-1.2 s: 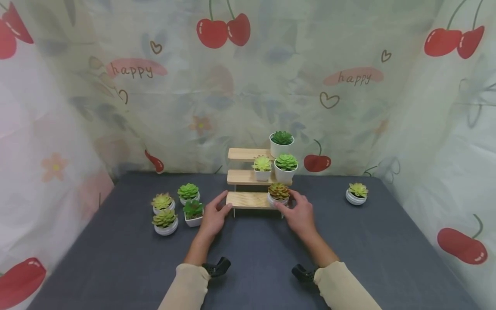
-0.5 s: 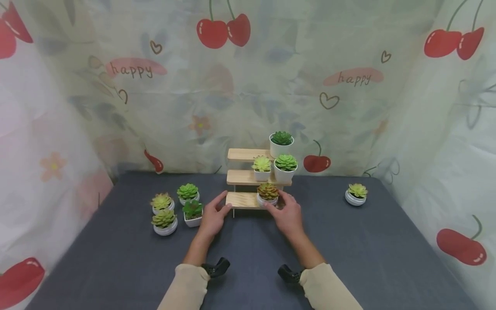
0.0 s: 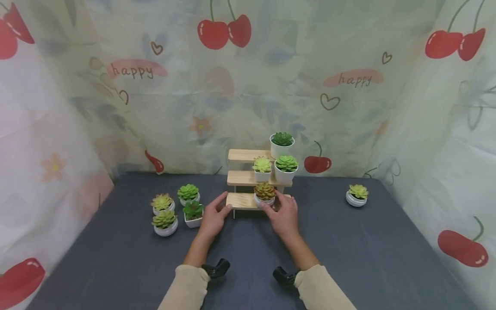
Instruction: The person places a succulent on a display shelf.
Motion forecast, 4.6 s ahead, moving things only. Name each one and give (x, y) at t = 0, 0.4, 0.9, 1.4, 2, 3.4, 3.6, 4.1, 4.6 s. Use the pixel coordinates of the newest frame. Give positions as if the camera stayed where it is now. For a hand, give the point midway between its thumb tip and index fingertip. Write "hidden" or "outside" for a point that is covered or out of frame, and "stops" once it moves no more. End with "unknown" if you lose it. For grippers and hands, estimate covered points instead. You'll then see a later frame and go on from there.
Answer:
right hand: (267, 195) (266, 195) (267, 196) (272, 196) (301, 187) (356, 186) (359, 190) (357, 195) (358, 195)

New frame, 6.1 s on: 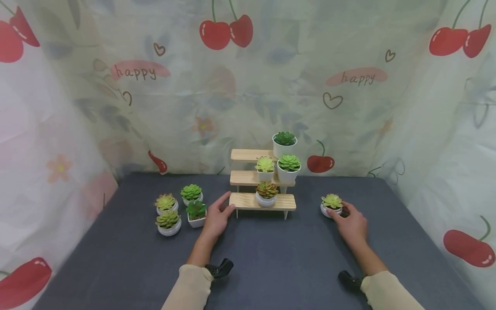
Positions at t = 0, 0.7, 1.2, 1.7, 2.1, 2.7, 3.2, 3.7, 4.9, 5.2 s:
pale green succulent in round white pot: (332, 205) (319, 202) (310, 198) (298, 197) (292, 195) stops
right hand: (332, 203) (320, 201) (311, 197) (299, 196) (294, 195) (291, 195) (289, 192) stops

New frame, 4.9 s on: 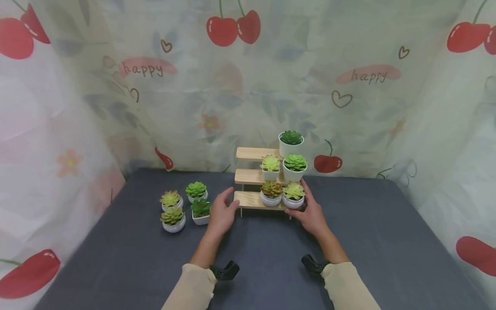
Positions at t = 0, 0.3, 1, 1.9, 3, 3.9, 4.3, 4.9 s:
olive green succulent in round white pot: (173, 220) (173, 220) (173, 220) (173, 220) (175, 218) (192, 209) (215, 210) (240, 210)
left hand: (236, 192) (236, 193) (224, 206) (166, 214) (178, 218) (194, 208) (215, 209) (240, 209)

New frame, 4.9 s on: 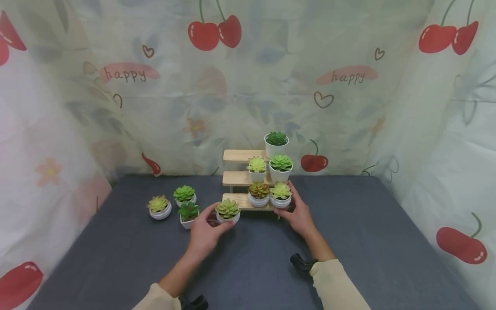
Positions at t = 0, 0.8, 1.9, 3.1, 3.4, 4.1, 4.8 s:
olive green succulent in round white pot: (228, 212) (234, 200) (235, 195) stops
left hand: (229, 210) (234, 199) (227, 197) (208, 219) (197, 223) (182, 220) (190, 211)

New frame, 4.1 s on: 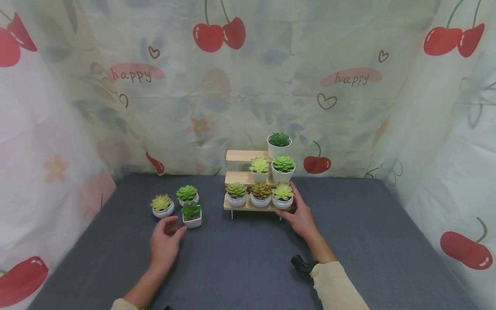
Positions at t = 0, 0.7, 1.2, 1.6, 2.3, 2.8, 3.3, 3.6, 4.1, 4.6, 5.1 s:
dark green succulent in square white pot: (191, 214) (191, 214) (192, 212) (194, 203) (204, 185) (213, 171) (224, 168) (229, 167) (235, 168) stops
left hand: (185, 219) (192, 210) (193, 209) (195, 202) (205, 182) (212, 171) (224, 167) (227, 167) (231, 170) (232, 172) (223, 177)

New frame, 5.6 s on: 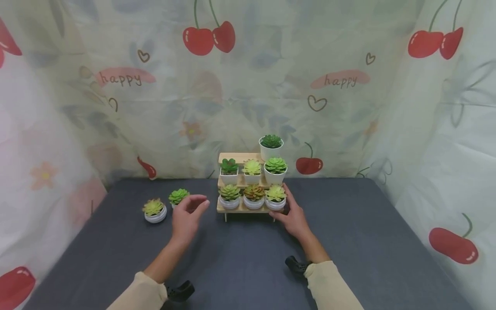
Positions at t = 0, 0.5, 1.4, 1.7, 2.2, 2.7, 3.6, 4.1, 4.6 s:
pink-tipped yellow-green succulent in round white pot: (154, 211) (154, 211) (154, 211) (154, 211) (154, 211) (155, 210) (155, 210) (155, 209) (151, 199)
left hand: (209, 197) (187, 209) (156, 216) (151, 216) (153, 210) (152, 207) (158, 208) (157, 206) (154, 196)

